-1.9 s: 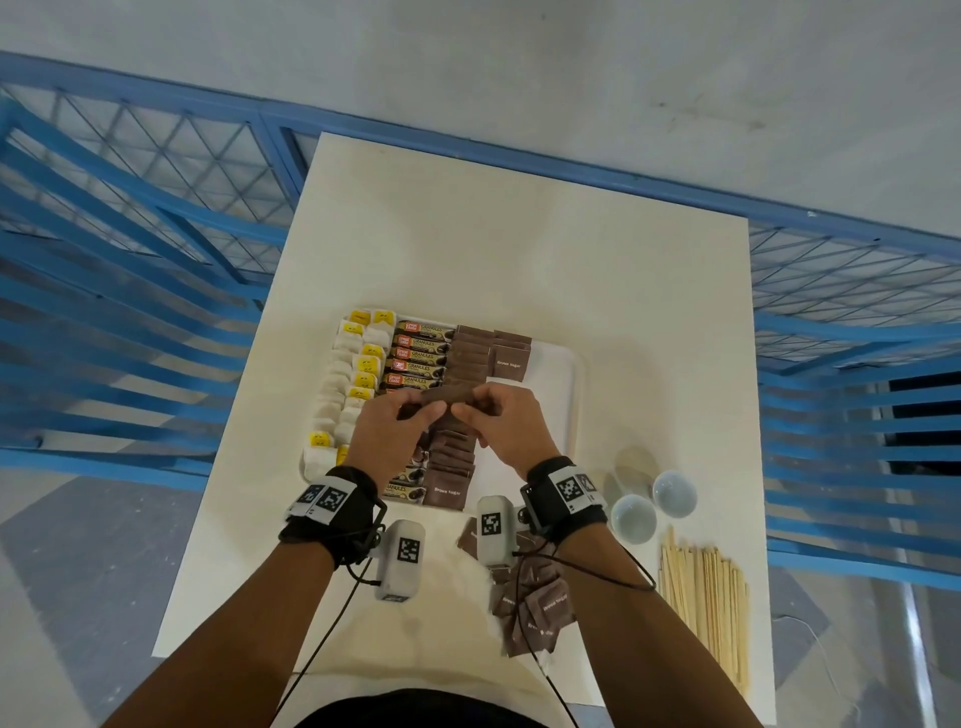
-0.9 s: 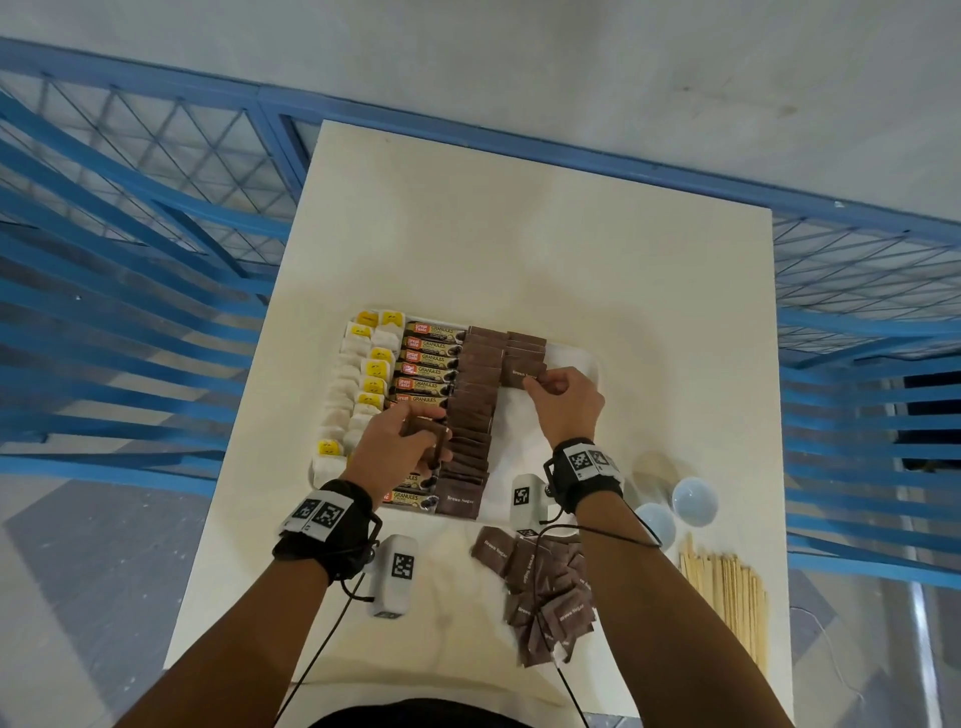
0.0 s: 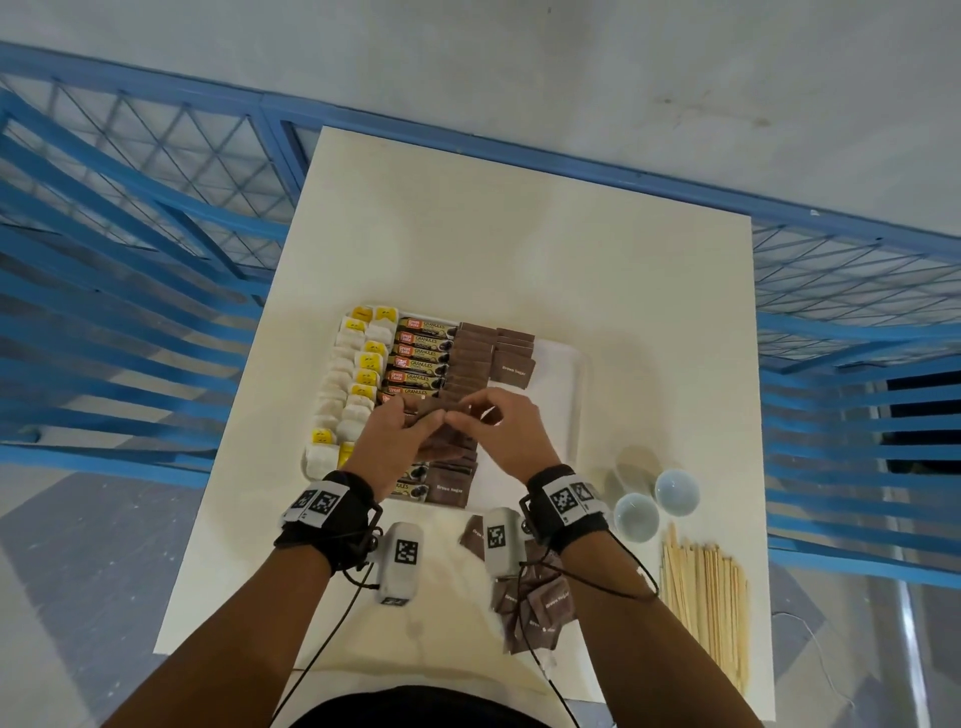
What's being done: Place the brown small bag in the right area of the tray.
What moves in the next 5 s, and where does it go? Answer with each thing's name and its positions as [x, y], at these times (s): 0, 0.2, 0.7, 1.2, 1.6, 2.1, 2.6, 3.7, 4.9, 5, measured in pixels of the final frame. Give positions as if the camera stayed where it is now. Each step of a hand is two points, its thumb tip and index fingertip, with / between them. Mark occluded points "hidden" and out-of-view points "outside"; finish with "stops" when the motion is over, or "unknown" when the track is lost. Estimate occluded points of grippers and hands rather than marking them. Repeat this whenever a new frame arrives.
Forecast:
small brown sachet: [438, 410] [444, 426] [445, 412] [447, 426] [454, 407] [510, 377] stops
bunch of brown sachets: [529, 575] [529, 575] [529, 575] [529, 575] [529, 575] [529, 575] [529, 575] [537, 549] [524, 531] [517, 518]
left hand: [438, 415]/[439, 412] [434, 407]/[437, 416] [457, 434]/[455, 418] [437, 411]/[444, 412] [445, 418]/[441, 410] [439, 415]/[441, 418] [441, 424]/[444, 429] [470, 564]/[499, 539] [494, 565]/[490, 545] [488, 552]/[480, 532]
right hand: [451, 411]/[459, 411] [456, 413]/[463, 416] [460, 414]/[460, 408] [460, 411]/[462, 411] [470, 400]/[474, 405] [516, 384]/[524, 388] [515, 382]/[534, 376] [562, 600]/[572, 558] [568, 557]/[569, 555] [574, 548]/[573, 543]

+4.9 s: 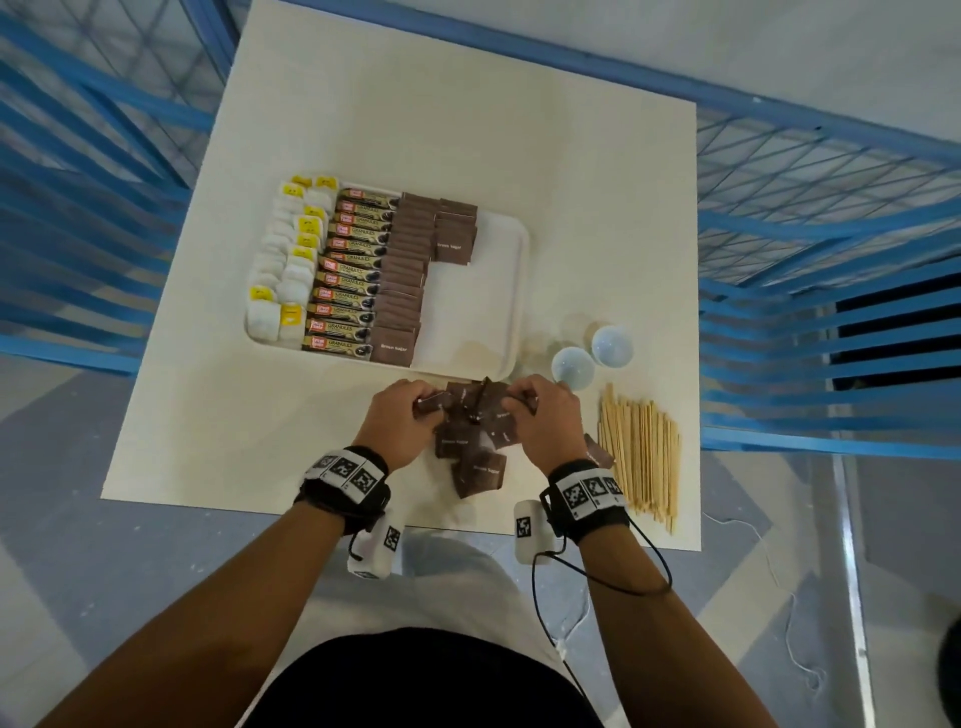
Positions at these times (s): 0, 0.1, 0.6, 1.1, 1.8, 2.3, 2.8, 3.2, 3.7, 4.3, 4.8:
bunch of brown sachets: [476, 408] [468, 395] [430, 345] [388, 336] [393, 307] [406, 340] [390, 332] [383, 334] [388, 325] [392, 336] [375, 340]
small brown sachet: hidden hidden hidden hidden hidden [433, 252] [422, 279] [417, 278] [415, 270] [418, 263] [451, 237]
left hand: [438, 414]/[435, 398] [432, 399]/[424, 385] [417, 365]/[424, 344] [377, 313]/[384, 304] [376, 290]/[384, 279] [398, 300]/[412, 291] [409, 267]/[404, 300] [401, 272]/[407, 280] [396, 261]/[400, 272] [411, 282]/[406, 293] [391, 267]/[395, 301]
right hand: [507, 400]/[507, 396] [511, 388]/[511, 383] [465, 331]/[467, 327] [400, 312]/[410, 311] [408, 296]/[415, 285] [442, 262]/[442, 258] [430, 283]/[435, 281] [436, 274]/[435, 279] [436, 262]/[426, 267] [429, 270]/[433, 277] [459, 252]/[467, 261]

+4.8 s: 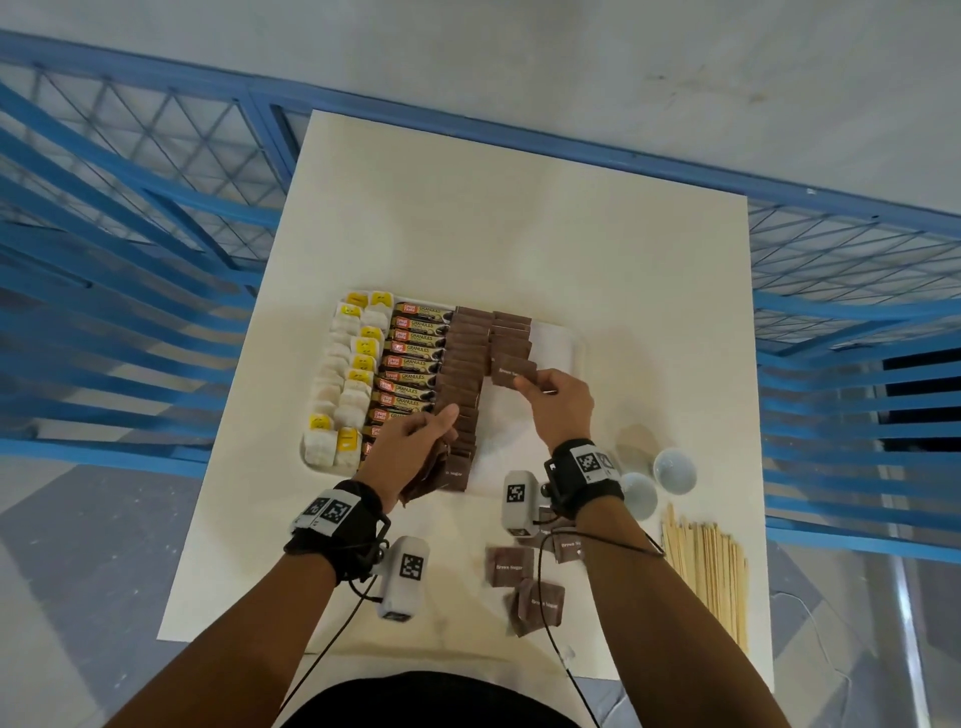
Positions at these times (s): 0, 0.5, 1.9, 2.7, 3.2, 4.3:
small brown sachet: hidden hidden [460, 430] [464, 419] [462, 410] [505, 375]
left hand: [453, 407]/[455, 440] [443, 412]/[448, 438] [439, 422]/[439, 426] [448, 414]/[454, 423] [448, 423]/[448, 425] [422, 443]/[446, 440]
right hand: [516, 376]/[524, 385] [510, 370]/[520, 379] [476, 415]/[476, 418] [475, 416]/[479, 424] [476, 415]/[476, 420] [508, 383]/[521, 387]

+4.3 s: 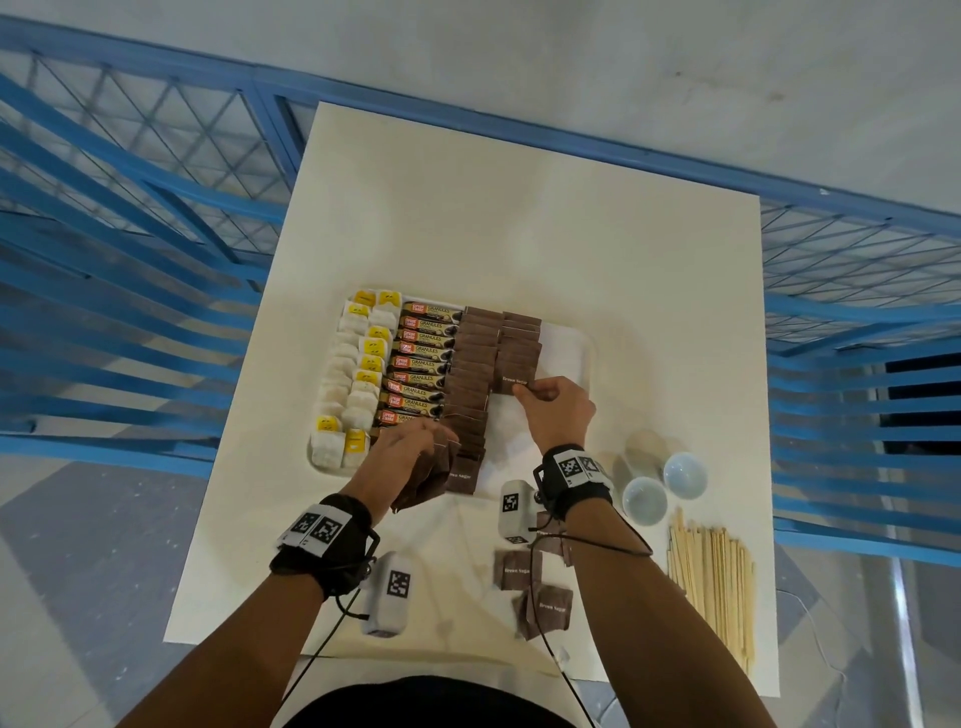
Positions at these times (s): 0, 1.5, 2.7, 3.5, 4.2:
bunch of brown sachets: [426, 476] [442, 491] [447, 478] [427, 482] [435, 468]
small brown sachet: hidden [472, 434] [492, 415] [515, 387] [514, 388]
left hand: [432, 446]/[457, 444] [468, 438]/[469, 443] [451, 418]/[461, 434] [435, 458]/[455, 453] [453, 441]/[440, 427]
right hand: [518, 385]/[531, 389] [482, 437]/[473, 434] [499, 416]/[505, 421] [512, 390]/[532, 390] [506, 398]/[507, 400]

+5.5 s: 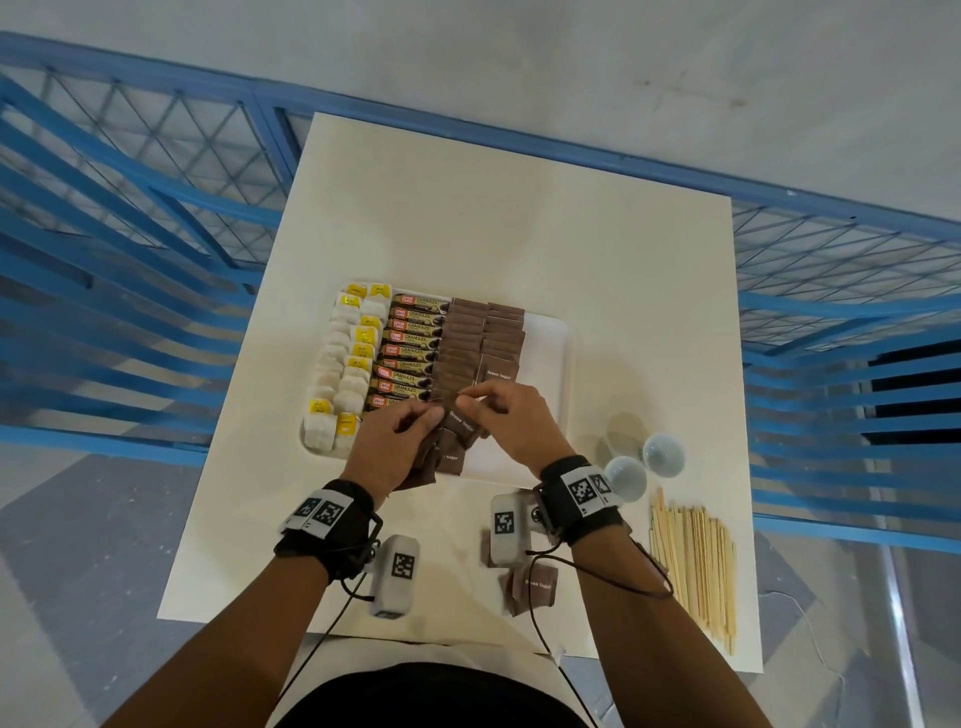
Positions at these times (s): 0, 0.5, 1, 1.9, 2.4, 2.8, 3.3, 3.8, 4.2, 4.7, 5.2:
small brown sachet: [464, 423] [457, 409] [459, 403] [498, 376] stops
small brown sachet: hidden hidden hidden hidden hidden [438, 424] [449, 415] [455, 421] [456, 421] [456, 411] [464, 415]
left hand: [436, 410]/[444, 416] [448, 413]/[446, 424] [441, 402]/[442, 412] [418, 436]/[440, 430] [425, 432]/[439, 411] [453, 431]/[441, 419] [440, 420]/[442, 433] [444, 417]/[443, 427] [443, 407]/[441, 418] [451, 418]/[448, 430] [441, 410]/[444, 423]
right hand: [462, 401]/[463, 397] [468, 409]/[465, 409] [470, 411]/[475, 413] [500, 381]/[513, 386] [510, 388]/[513, 389] [458, 416]/[456, 418] [454, 424]/[461, 421] [468, 416]/[467, 418] [471, 411]/[473, 415] [476, 404]/[480, 410] [476, 418]/[479, 426]

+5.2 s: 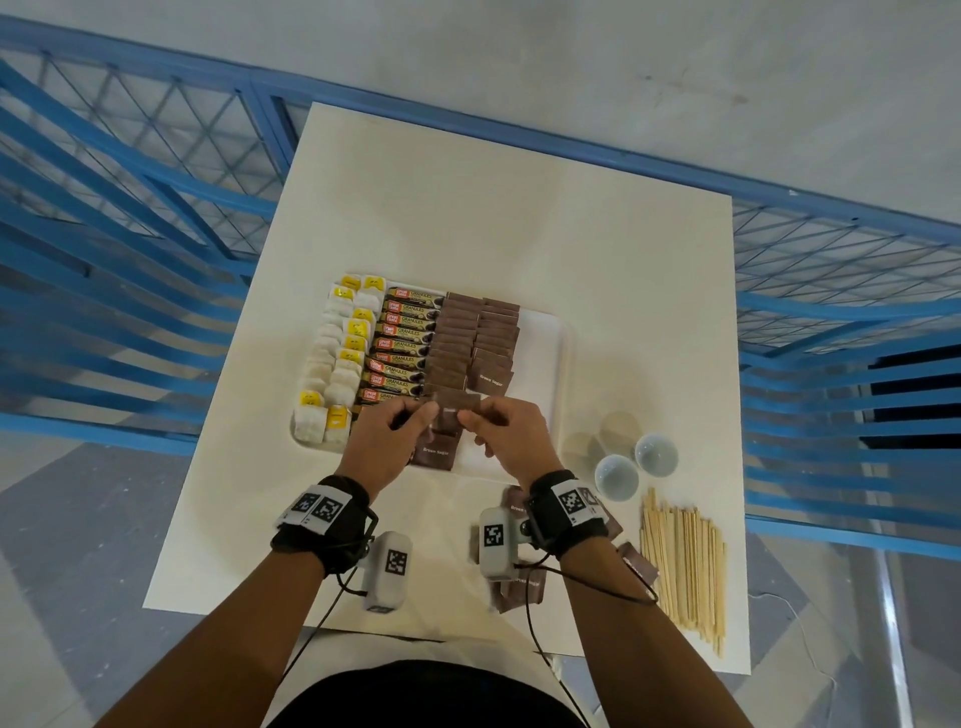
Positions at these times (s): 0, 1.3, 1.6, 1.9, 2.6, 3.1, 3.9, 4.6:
bunch of brown sachets: hidden [385, 457] [393, 463] [412, 450] [426, 450] [429, 452] [421, 443] [418, 452]
small brown sachet: [455, 410] [489, 381] stops
small brown sachet: hidden hidden hidden [418, 427] [442, 415] stops
left hand: [431, 405]/[434, 418] [403, 419]/[413, 434] [395, 443]/[417, 427] [412, 437]/[418, 405] [434, 419]/[434, 419] [435, 412]/[436, 415] [427, 401]/[428, 414] [437, 425]/[430, 415]
right hand: [467, 413]/[470, 421] [493, 387]/[514, 376] [495, 386]/[515, 374] [476, 391]/[480, 392] [447, 416]/[459, 408] [468, 407]/[461, 416] [452, 426]/[462, 429] [462, 421]/[466, 422]

